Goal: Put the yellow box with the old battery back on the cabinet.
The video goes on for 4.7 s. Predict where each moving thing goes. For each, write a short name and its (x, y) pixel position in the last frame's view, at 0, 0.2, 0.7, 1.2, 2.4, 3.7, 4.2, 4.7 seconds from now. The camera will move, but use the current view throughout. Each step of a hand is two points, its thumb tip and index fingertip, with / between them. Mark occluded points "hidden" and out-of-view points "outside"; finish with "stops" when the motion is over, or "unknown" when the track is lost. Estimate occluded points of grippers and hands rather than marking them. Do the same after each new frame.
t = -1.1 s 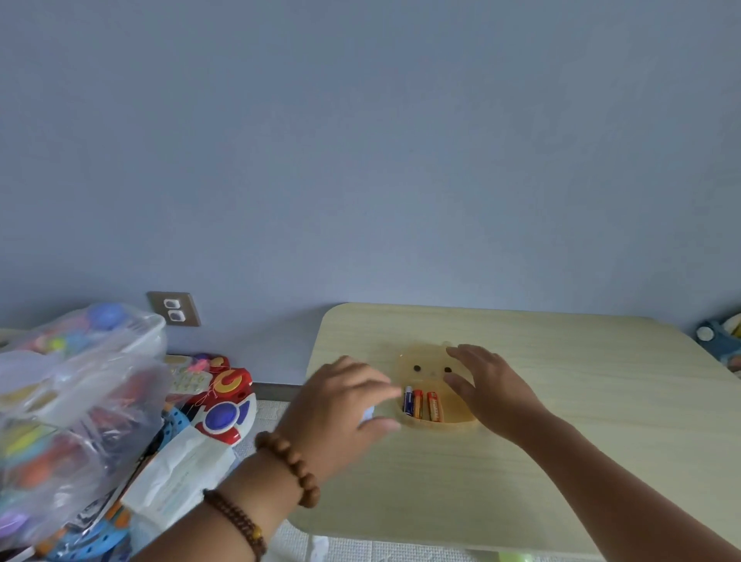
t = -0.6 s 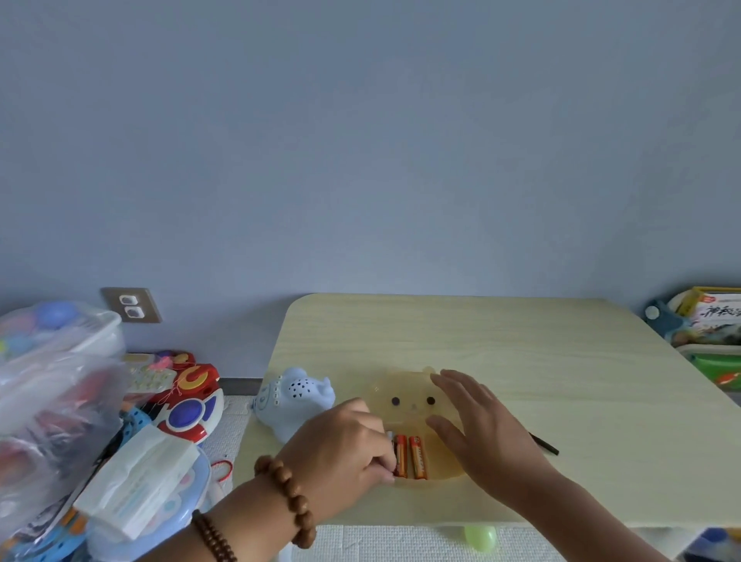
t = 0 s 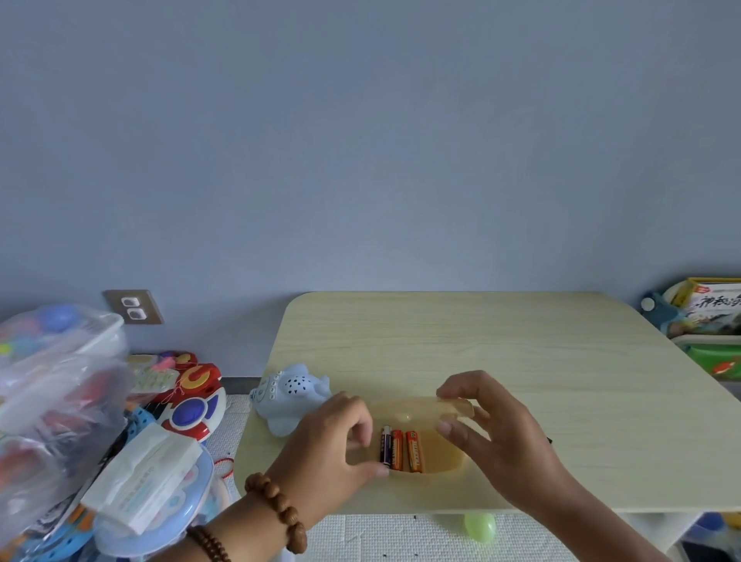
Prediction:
translucent yellow bear-face box: (415, 442) (417, 438) (414, 439) (416, 438) (432, 423) (306, 271) (311, 270) hidden
small black-handled screwdriver: (549, 440) (549, 440) (549, 440) (549, 440) hidden (402, 298) (405, 297) outside
left hand: (389, 470)/(363, 443) (389, 474)/(379, 408) (407, 468)/(396, 403) (404, 470)/(397, 401) (444, 469)/(431, 381) (310, 328)/(312, 259) (308, 329)/(320, 260) outside
right hand: (438, 424)/(442, 400) (442, 466)/(454, 444) (432, 480)/(432, 416) (426, 467)/(428, 408) (439, 454)/(439, 402) (389, 298)/(397, 303) (394, 295)/(405, 307) outside

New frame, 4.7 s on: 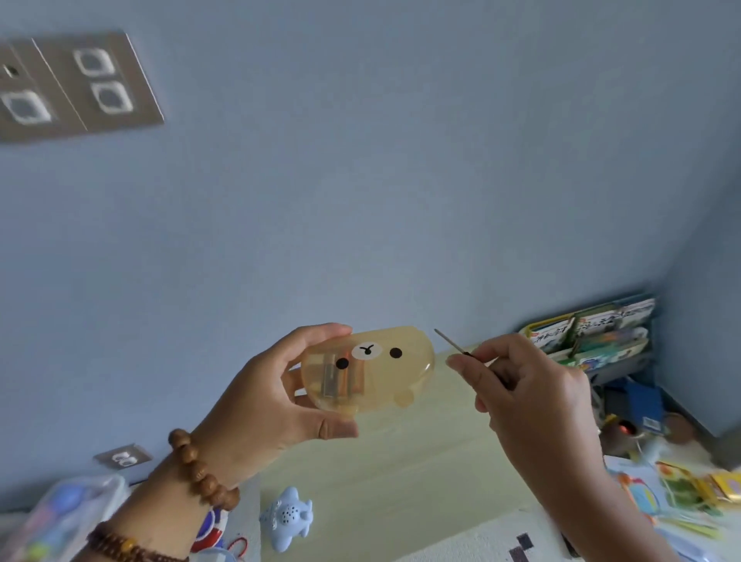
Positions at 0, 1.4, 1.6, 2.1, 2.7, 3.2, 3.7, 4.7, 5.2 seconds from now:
translucent yellow bear-face box: (367, 370) hidden hidden hidden hidden hidden outside outside outside
small black-handled screwdriver: (469, 356) hidden hidden hidden hidden hidden hidden outside outside

